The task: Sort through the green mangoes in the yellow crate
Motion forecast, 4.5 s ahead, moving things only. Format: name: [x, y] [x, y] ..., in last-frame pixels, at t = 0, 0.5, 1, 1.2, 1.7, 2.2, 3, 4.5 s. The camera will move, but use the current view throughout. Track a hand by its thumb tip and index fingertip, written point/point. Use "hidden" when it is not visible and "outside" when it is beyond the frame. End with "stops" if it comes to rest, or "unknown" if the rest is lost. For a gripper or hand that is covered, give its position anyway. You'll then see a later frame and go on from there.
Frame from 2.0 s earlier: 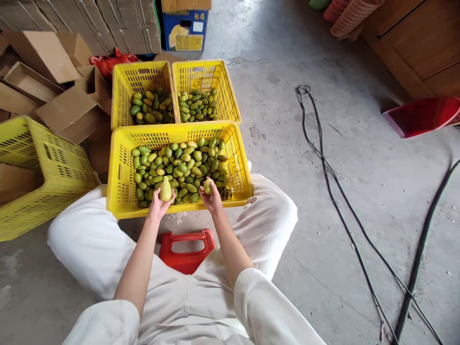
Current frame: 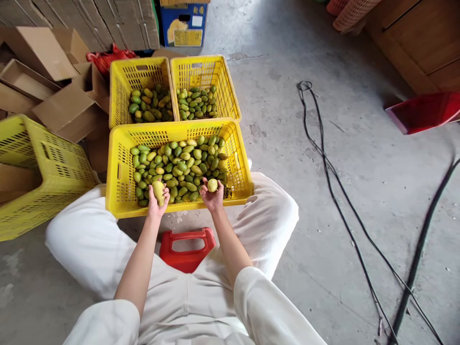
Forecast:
left hand: [151, 184]/[159, 181] [151, 186]/[160, 182] [147, 186]/[160, 182] [155, 186]/[161, 181] [155, 183]/[163, 187] [153, 184]/[163, 182] [170, 186]/[167, 181] [164, 185]/[167, 187]
right hand: [217, 178]/[210, 180] [216, 176]/[210, 177] [213, 178]/[210, 179] [211, 179]/[208, 178] [212, 177]/[211, 182] [217, 175]/[211, 180] [208, 182]/[210, 178] [209, 180]/[209, 177]

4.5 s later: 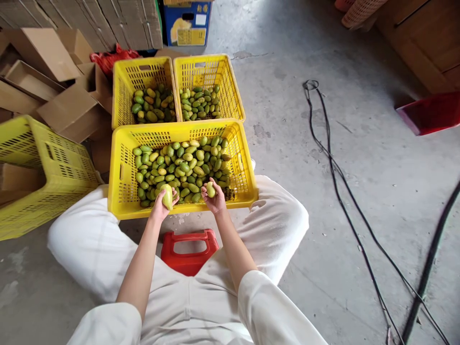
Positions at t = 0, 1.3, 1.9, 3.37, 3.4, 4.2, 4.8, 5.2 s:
large yellow-green mango: [167, 196] [179, 195] [176, 192] [169, 193] [170, 193] [161, 192] [163, 194] [164, 189]
left hand: [166, 187]/[169, 189] [181, 189]/[181, 192] [172, 185]/[179, 192] [171, 188]/[169, 187] [172, 188]/[169, 186] [153, 183]/[162, 181] [159, 184]/[162, 182] [157, 182]/[169, 185]
right hand: [212, 182]/[212, 179] [213, 184]/[215, 183] [213, 181]/[214, 181] [214, 185]/[212, 177] [215, 185]/[213, 177] [222, 179]/[218, 180] stops

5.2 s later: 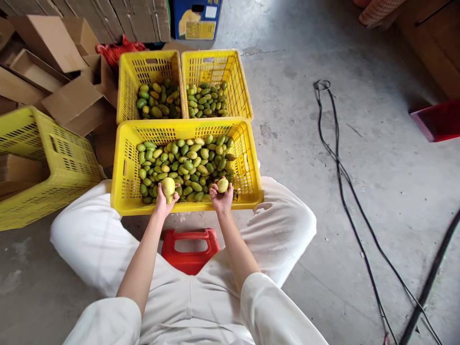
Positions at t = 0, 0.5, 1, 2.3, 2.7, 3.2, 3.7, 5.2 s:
large yellow-green mango: [168, 187] [169, 186] [163, 196] [164, 188] [164, 189] [167, 191] [169, 190] [164, 189]
left hand: [161, 179]/[173, 183] [160, 181]/[166, 184] [156, 182]/[160, 186] [161, 183]/[164, 179] [159, 182]/[168, 181] [162, 182]/[169, 183] [163, 179]/[171, 181] [158, 182]/[166, 183]
right hand: [228, 180]/[224, 178] [225, 183]/[222, 177] [226, 178]/[221, 178] [217, 181]/[218, 178] [218, 181]/[217, 182] [219, 179]/[216, 179] [221, 178]/[216, 180] [225, 178]/[218, 182]

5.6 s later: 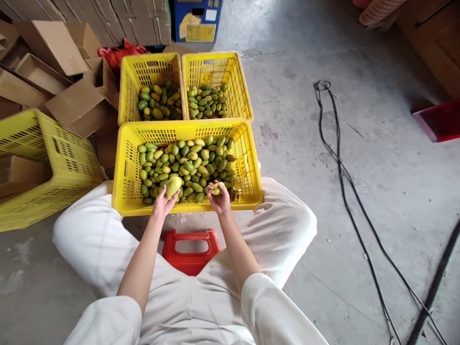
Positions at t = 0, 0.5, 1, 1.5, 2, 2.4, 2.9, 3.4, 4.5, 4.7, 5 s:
large yellow-green mango: [172, 187] [165, 193] [168, 190] [167, 188] [166, 190] [166, 189] [173, 187] [169, 193] [174, 186] [171, 187] [171, 190]
left hand: [167, 184]/[170, 183] [158, 180]/[166, 183] [162, 180]/[169, 182] [160, 182]/[167, 182] [157, 181]/[170, 178] [158, 182]/[168, 181] [169, 180]/[174, 181] [161, 181]/[168, 184] [170, 182]/[172, 181] [167, 182]/[168, 181] [170, 184]/[170, 179]

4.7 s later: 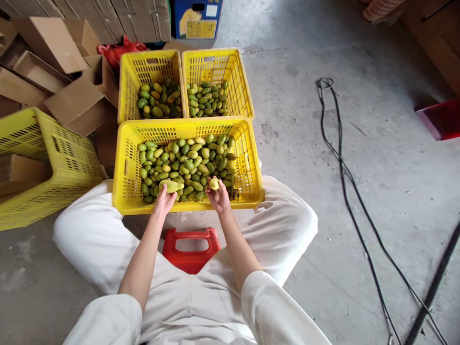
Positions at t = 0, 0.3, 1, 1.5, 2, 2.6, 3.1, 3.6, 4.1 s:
large yellow-green mango: [171, 186] [171, 189] [169, 189] [169, 187] [174, 185] [166, 195] [170, 192] [168, 187] [170, 186]
small yellow-green mango: [213, 184] [213, 186] [219, 184] [220, 185] [214, 184] [216, 187] [213, 183] [224, 187] [216, 185]
right hand: [217, 179]/[215, 178] [219, 185]/[215, 175] [223, 178]/[216, 178] [222, 179]/[218, 178] [218, 178]/[215, 179] [220, 177]/[215, 181] [216, 182]/[215, 177] [230, 178]/[220, 183] [222, 177]/[215, 179]

